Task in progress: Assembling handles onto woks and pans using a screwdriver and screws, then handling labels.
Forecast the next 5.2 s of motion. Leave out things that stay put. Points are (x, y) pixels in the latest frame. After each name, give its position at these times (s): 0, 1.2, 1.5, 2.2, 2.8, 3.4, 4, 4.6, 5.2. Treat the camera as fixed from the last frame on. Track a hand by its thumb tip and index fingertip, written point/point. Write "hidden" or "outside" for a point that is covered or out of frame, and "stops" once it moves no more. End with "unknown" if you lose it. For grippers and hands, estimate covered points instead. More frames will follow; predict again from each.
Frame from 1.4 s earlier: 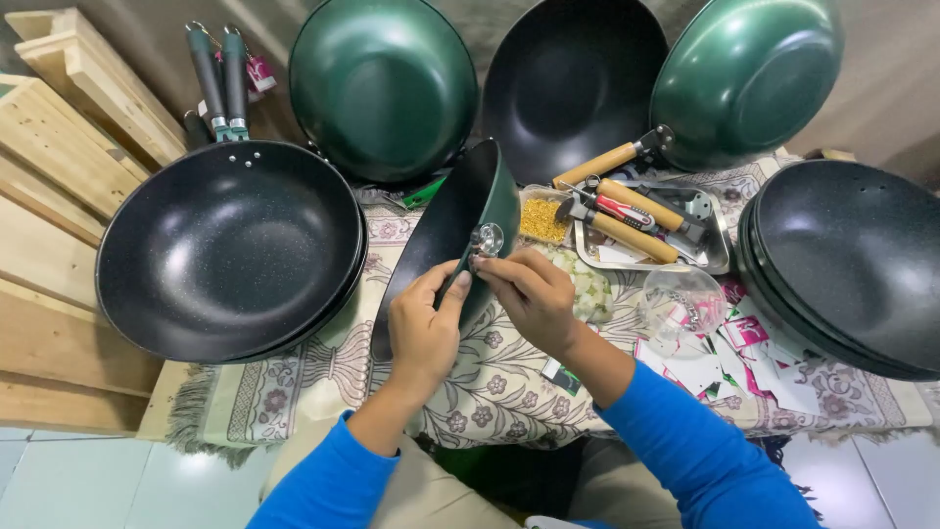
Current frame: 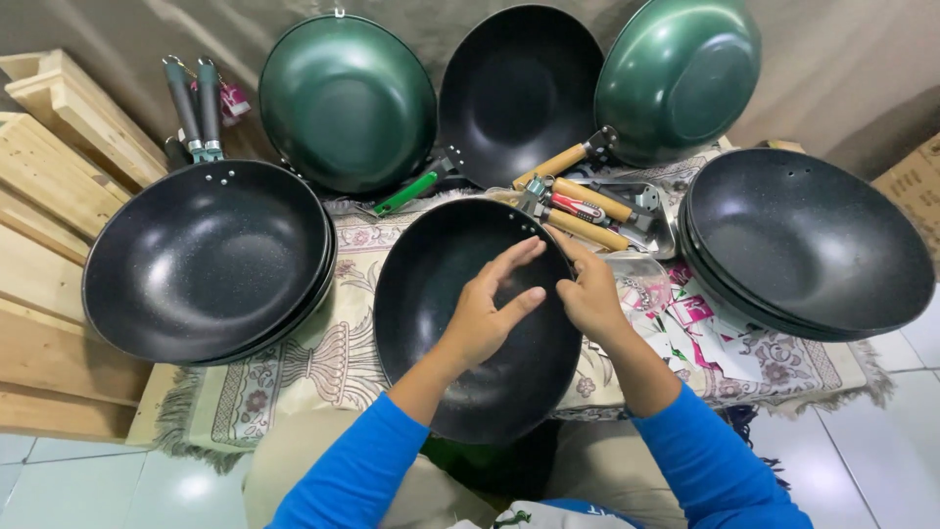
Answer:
black wok with green exterior and metal handle bracket: (476, 320) (475, 342) (471, 341) stops
screwdriver with red and white striped grip: (573, 206) (573, 206) (573, 206) (556, 198) (551, 197) (449, 284) (452, 299) (451, 301) (445, 289)
left hand: (546, 295)/(538, 238) (413, 276)/(410, 253) (415, 277)/(410, 251) (568, 247)/(559, 229) (495, 264)/(495, 244) (461, 292)/(450, 285) (469, 319)/(460, 309) (468, 317)/(455, 310) (463, 315)/(433, 288)
right hand: (570, 296)/(540, 225) (507, 252)/(492, 231) (500, 252)/(495, 235) (564, 208)/(565, 195) (558, 210)/(563, 195) (440, 282)/(450, 283) (449, 287)/(460, 297) (450, 286)/(460, 300) (437, 292)/(450, 313)

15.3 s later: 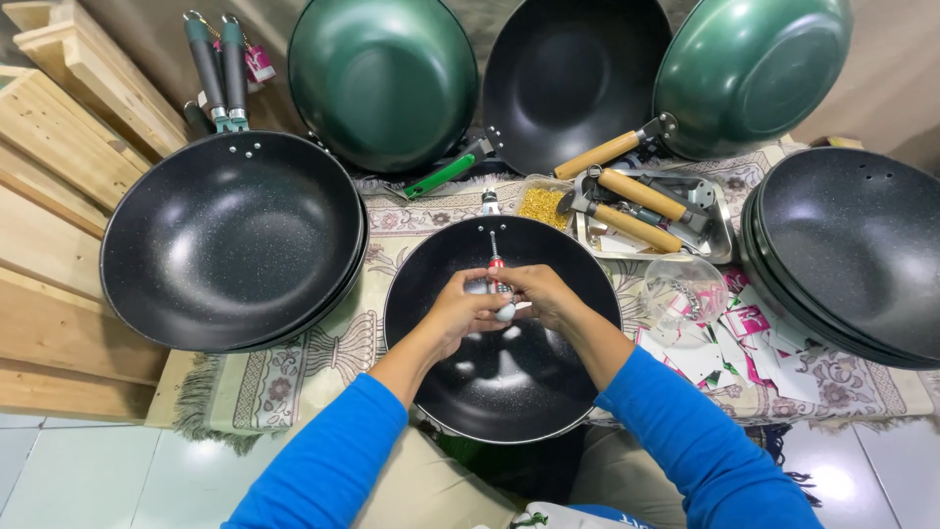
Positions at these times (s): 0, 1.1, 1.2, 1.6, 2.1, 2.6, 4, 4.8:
left hand: (508, 293)/(482, 273) (510, 310)/(496, 277) (510, 309)/(496, 277) (517, 306)/(492, 274) (521, 305)/(494, 279) (521, 297)/(503, 276) (515, 303)/(491, 283) (513, 304)/(489, 284)

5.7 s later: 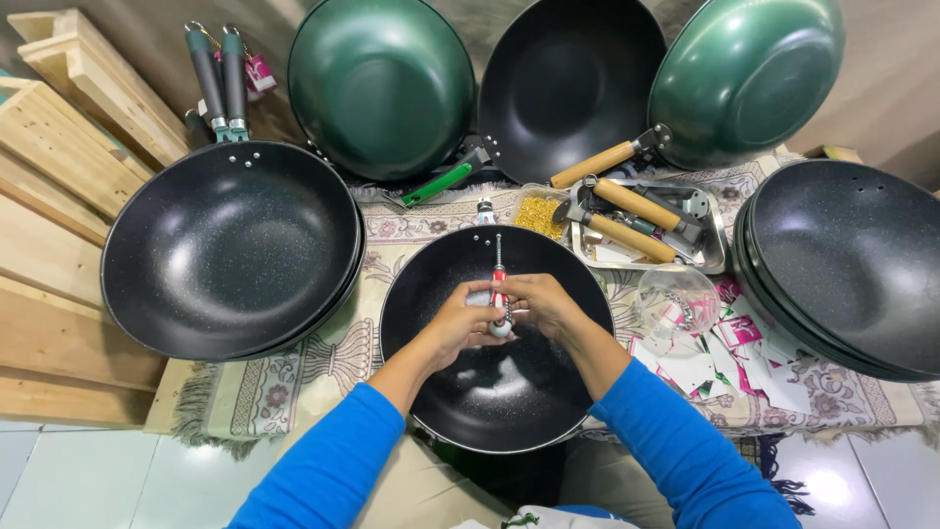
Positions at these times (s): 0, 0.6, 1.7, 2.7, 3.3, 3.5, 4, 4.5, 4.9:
black wok with green exterior and metal handle bracket: (496, 339) (496, 339) (496, 339) (496, 339) (496, 339) (496, 339) (490, 343) (481, 341) (473, 314)
screwdriver with red and white striped grip: (499, 282) (502, 280) (501, 280) (505, 284) (499, 286) (503, 277) (620, 175) (605, 222) (615, 225)
left hand: (506, 309)/(488, 285) (506, 308)/(480, 285) (508, 309)/(486, 285) (507, 312)/(486, 288) (510, 321)/(484, 289) (515, 334)/(486, 285) (590, 285)/(570, 245) (608, 340)/(595, 317) (593, 315)/(599, 306)
right hand: (493, 282)/(497, 285) (491, 283)/(494, 293) (497, 281)/(498, 291) (494, 284)/(494, 291) (494, 288)/(493, 294) (491, 292)/(492, 286) (591, 207)/(606, 185) (602, 240)/(600, 231) (615, 236)/(618, 227)

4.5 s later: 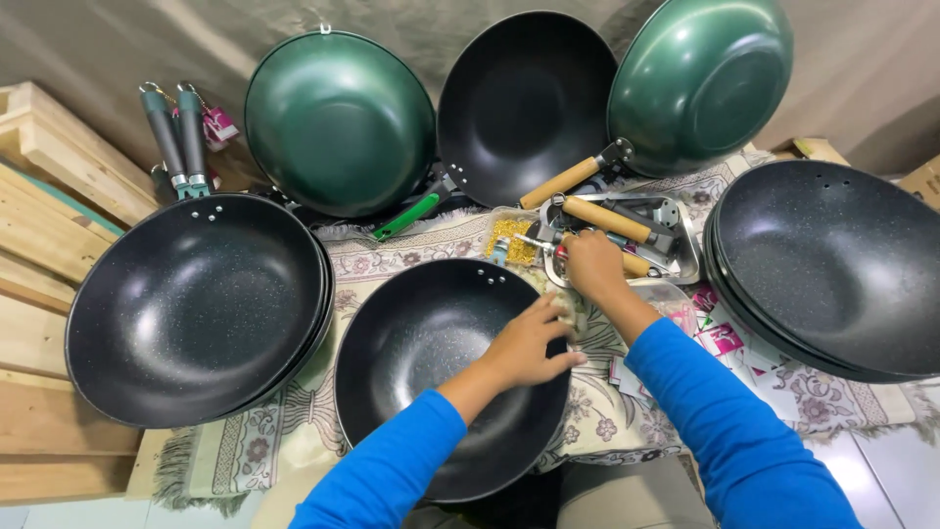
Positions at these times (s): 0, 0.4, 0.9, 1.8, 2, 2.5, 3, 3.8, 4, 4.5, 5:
black wok with green exterior and metal handle bracket: (452, 381) (441, 355) (444, 363) (449, 368) (449, 368) (449, 368) (449, 368) (449, 368) (450, 369) (446, 386) (450, 389)
screwdriver with red and white striped grip: (560, 253) (569, 256) (594, 245) stops
black and dark green pan handle: hidden hidden hidden (607, 190) (612, 196) (589, 185) (522, 245) (597, 239) (628, 224) (603, 242) (597, 249)
left hand: (583, 364)/(570, 341) (567, 341)/(571, 331) (551, 299)/(523, 273) (627, 169)/(595, 188) (625, 166)/(597, 184) (592, 225)/(554, 180) (526, 262)/(516, 227) (553, 275)/(554, 262) (553, 317)/(543, 275) (546, 322)/(531, 286) (561, 296)/(543, 286)
right hand: (573, 259)/(571, 251) (585, 255)/(587, 245) (636, 216)/(634, 210) (609, 211)/(611, 194) (611, 212)/(613, 182) (586, 197)/(610, 128) (523, 264)/(541, 203) (579, 239)/(590, 213) (607, 227)/(610, 225) (588, 239)/(636, 221) (580, 246)/(639, 213)

